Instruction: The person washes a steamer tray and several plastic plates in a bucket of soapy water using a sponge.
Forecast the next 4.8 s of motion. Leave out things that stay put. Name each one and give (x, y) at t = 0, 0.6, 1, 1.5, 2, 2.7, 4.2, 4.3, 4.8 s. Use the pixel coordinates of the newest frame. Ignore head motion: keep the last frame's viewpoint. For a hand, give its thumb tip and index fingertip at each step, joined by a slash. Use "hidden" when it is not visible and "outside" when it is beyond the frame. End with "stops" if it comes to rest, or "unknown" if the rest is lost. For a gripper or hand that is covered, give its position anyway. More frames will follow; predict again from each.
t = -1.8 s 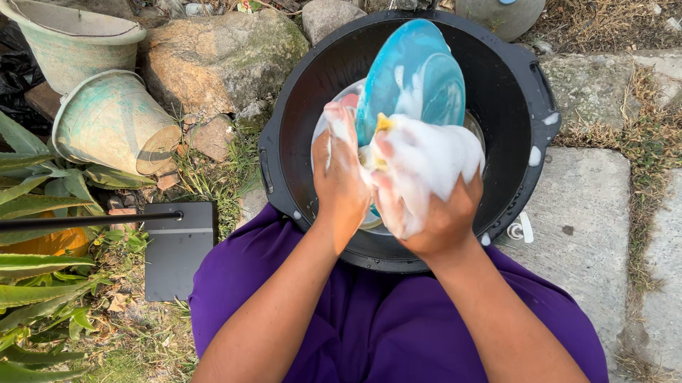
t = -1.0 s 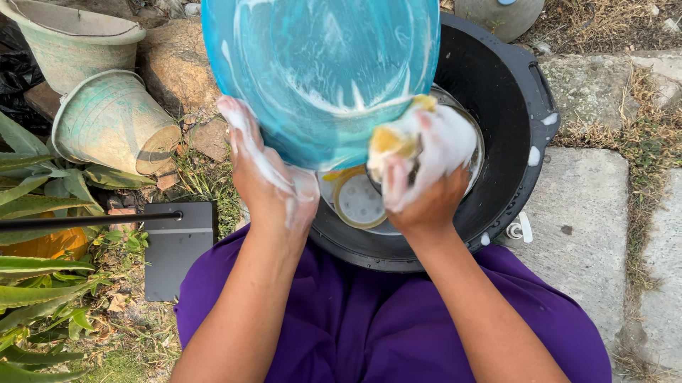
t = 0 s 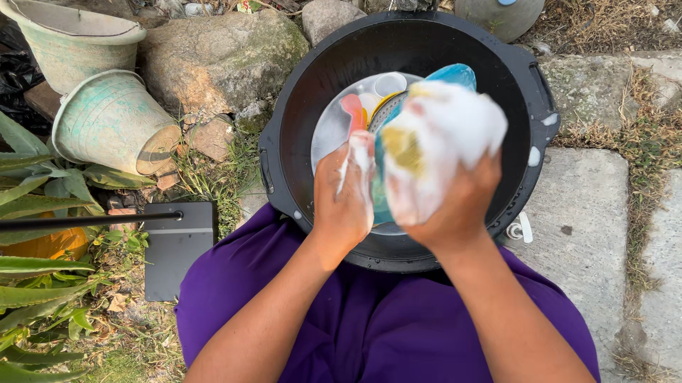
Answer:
blue plastic plate: (421, 133) (441, 115) (438, 141) (418, 149) (419, 147) (405, 171) (362, 166) (361, 164) (355, 182)
soapy yellow sponge: (405, 147) (528, 101) (573, 87) (465, 136) (448, 130) (438, 143) (409, 123) (406, 127) (380, 142)
left hand: (355, 141)/(372, 144) (353, 148)/(363, 171) (356, 139)/(368, 113) (390, 154)/(389, 146) (399, 145)/(394, 168) (414, 170)/(415, 142) (356, 191)/(365, 151) (362, 177)/(362, 153) (352, 189)/(353, 147)
right hand: (404, 141)/(427, 96) (535, 87)/(530, 71) (553, 94)/(568, 65) (437, 143)/(461, 109) (454, 133)/(471, 104) (431, 143)/(443, 119) (394, 120)/(405, 94) (394, 125)/(407, 94) (372, 147)/(377, 113)

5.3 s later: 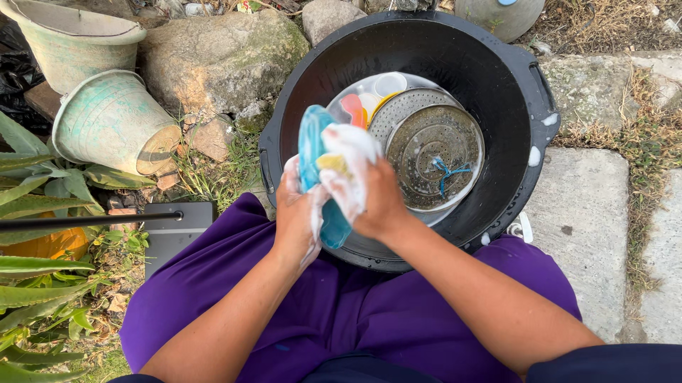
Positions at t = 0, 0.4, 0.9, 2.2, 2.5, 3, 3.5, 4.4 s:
blue plastic plate: (320, 176) (333, 177) (324, 169) (335, 150) (339, 149) (321, 123) (367, 124) (367, 137)
soapy yellow sponge: (334, 163) (329, 150) (390, 126) (346, 175) (403, 141) (360, 177) (407, 161) (348, 187)
left hand: (332, 179)/(319, 153) (322, 196)/(315, 158) (283, 171)/(288, 170) (290, 138)/(294, 137) (298, 136)/(310, 145) (265, 130)/(281, 119) (330, 147)/(338, 165) (320, 141)/(340, 145)
right hand: (332, 176)/(334, 141) (325, 159)/(322, 130) (380, 121)/(382, 120) (337, 189)/(350, 150) (392, 134)/(404, 119) (350, 184)/(368, 148) (415, 133)/(404, 133) (345, 198)/(348, 158)

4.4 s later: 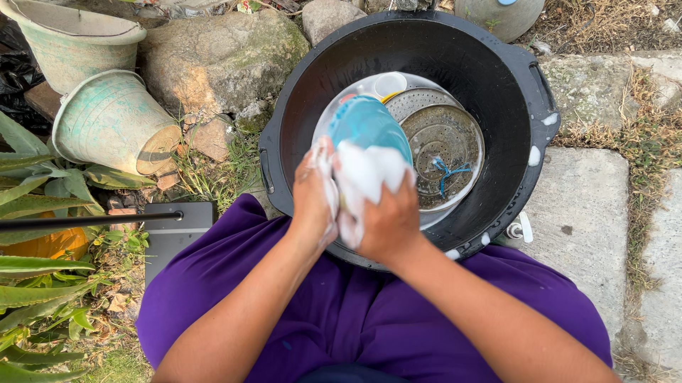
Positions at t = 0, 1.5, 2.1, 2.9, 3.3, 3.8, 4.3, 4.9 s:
blue plastic plate: (368, 136) (394, 185) (425, 127) (350, 88) (408, 128) (384, 121) (370, 90) (435, 130)
soapy yellow sponge: (350, 186) (417, 185) (533, 114) (448, 127) (374, 162) (393, 190) (463, 148) (391, 183)
left hand: (321, 140)/(341, 144) (375, 176)/(381, 194) (333, 148)/(349, 167) (253, 140)/(273, 118) (342, 146)/(365, 168) (306, 139)/(326, 144) (266, 133)/(305, 103) (375, 173)/(378, 178)
right hand: (346, 197)/(349, 157) (423, 169)/(431, 141) (528, 108)/(533, 96) (428, 144)/(457, 118) (387, 159)/(392, 115) (393, 163)/(402, 142) (427, 169)/(448, 141) (429, 142)/(453, 115)

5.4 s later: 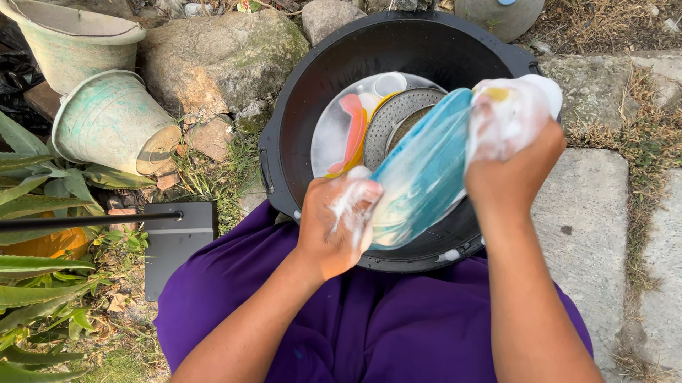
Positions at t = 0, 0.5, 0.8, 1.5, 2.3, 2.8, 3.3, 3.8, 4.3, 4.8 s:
blue plastic plate: (423, 170) (366, 126) (378, 141) (386, 114) (361, 131) (364, 115) (320, 80) (353, 81) (412, 101) (405, 155)
soapy yellow sponge: (496, 101) (473, 139) (500, 138) (503, 135) (376, 147) (334, 212) (408, 140) (488, 95) (600, 75) (484, 99)
left hand: (378, 194)/(372, 201) (267, 132)/(289, 157) (276, 127)/(300, 143) (264, 119)/(299, 108) (322, 148)/(333, 177) (303, 136)/(325, 157) (218, 139)/(246, 111) (231, 130)/(277, 101) (251, 138)/(287, 122) (358, 167)/(336, 198)
right hand: (472, 113)/(505, 99) (473, 136)/(487, 125) (485, 121)/(498, 115) (435, 150)/(455, 124) (367, 156)/(367, 116) (340, 209)/(333, 164) (386, 150)/(414, 118) (479, 98)/(501, 81) (570, 86)/(586, 84) (498, 92)/(545, 83)

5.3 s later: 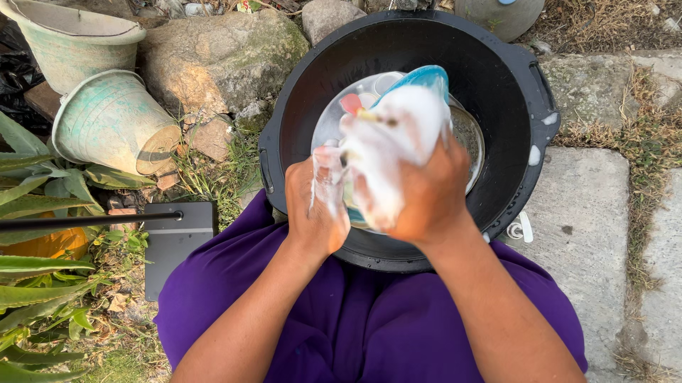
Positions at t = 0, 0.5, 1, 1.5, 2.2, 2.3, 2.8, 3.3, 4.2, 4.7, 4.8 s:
blue plastic plate: (405, 117) (394, 122) (348, 114) (339, 95) (424, 151) (408, 155) (409, 161) (348, 102) (392, 172) (374, 120) (361, 125)
soapy yellow sponge: (373, 126) (356, 191) (362, 190) (426, 171) (503, 89) (475, 110) (475, 74) (411, 171) (506, 114) (377, 179) (383, 164)
left hand: (338, 154)/(350, 174) (326, 143)/(354, 160) (264, 128)/(282, 106) (232, 140)/(260, 108) (366, 185)/(360, 193) (370, 192)/(364, 206) (367, 177)/(356, 201) (263, 132)/(285, 144) (304, 138)/(318, 163) (299, 132)/(316, 148) (299, 136)/(314, 149)
right hand: (372, 138)/(375, 101) (354, 179)/(345, 146) (359, 193)/(357, 179) (446, 131)/(449, 125) (492, 79)/(509, 69) (475, 95)/(486, 76) (443, 78)/(456, 58) (430, 134)/(420, 128) (493, 91)/(518, 88) (369, 177)/(389, 140) (372, 165)/(395, 128)

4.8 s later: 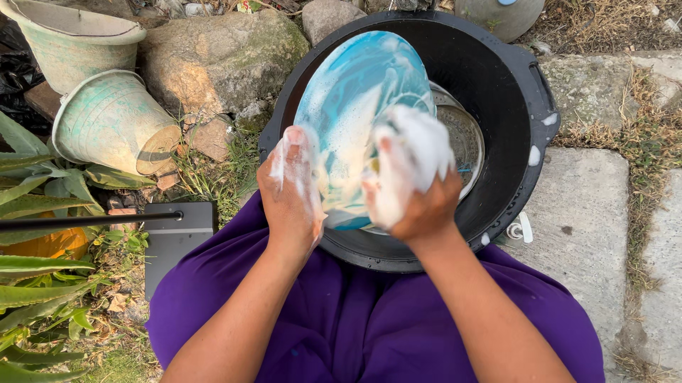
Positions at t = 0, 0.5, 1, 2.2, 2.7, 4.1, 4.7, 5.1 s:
blue plastic plate: (360, 126) (367, 159) (367, 100) (387, 123) (423, 192) hidden hidden hidden
soapy yellow sponge: (382, 165) (375, 145) (467, 164) (350, 174) (420, 144) (545, 117) (443, 72) (394, 126)
pink plastic plate: (353, 123) (353, 123) hidden hidden (353, 126) (421, 121) (408, 138) (431, 152)
left hand: (298, 137)/(313, 149) (327, 147)/(356, 164) (247, 121)/(280, 103) (322, 135)/(340, 144) (357, 158)/(343, 143) (346, 131)/(321, 96) (370, 157)/(374, 140) (366, 163)/(375, 150)
right hand: (371, 166)/(394, 129) (379, 133)/(391, 88) (484, 126)/(473, 100) (371, 183)/(362, 148) (414, 163)/(415, 127) (505, 138)/(522, 99) (437, 110)/(448, 79) (395, 132)/(429, 93)

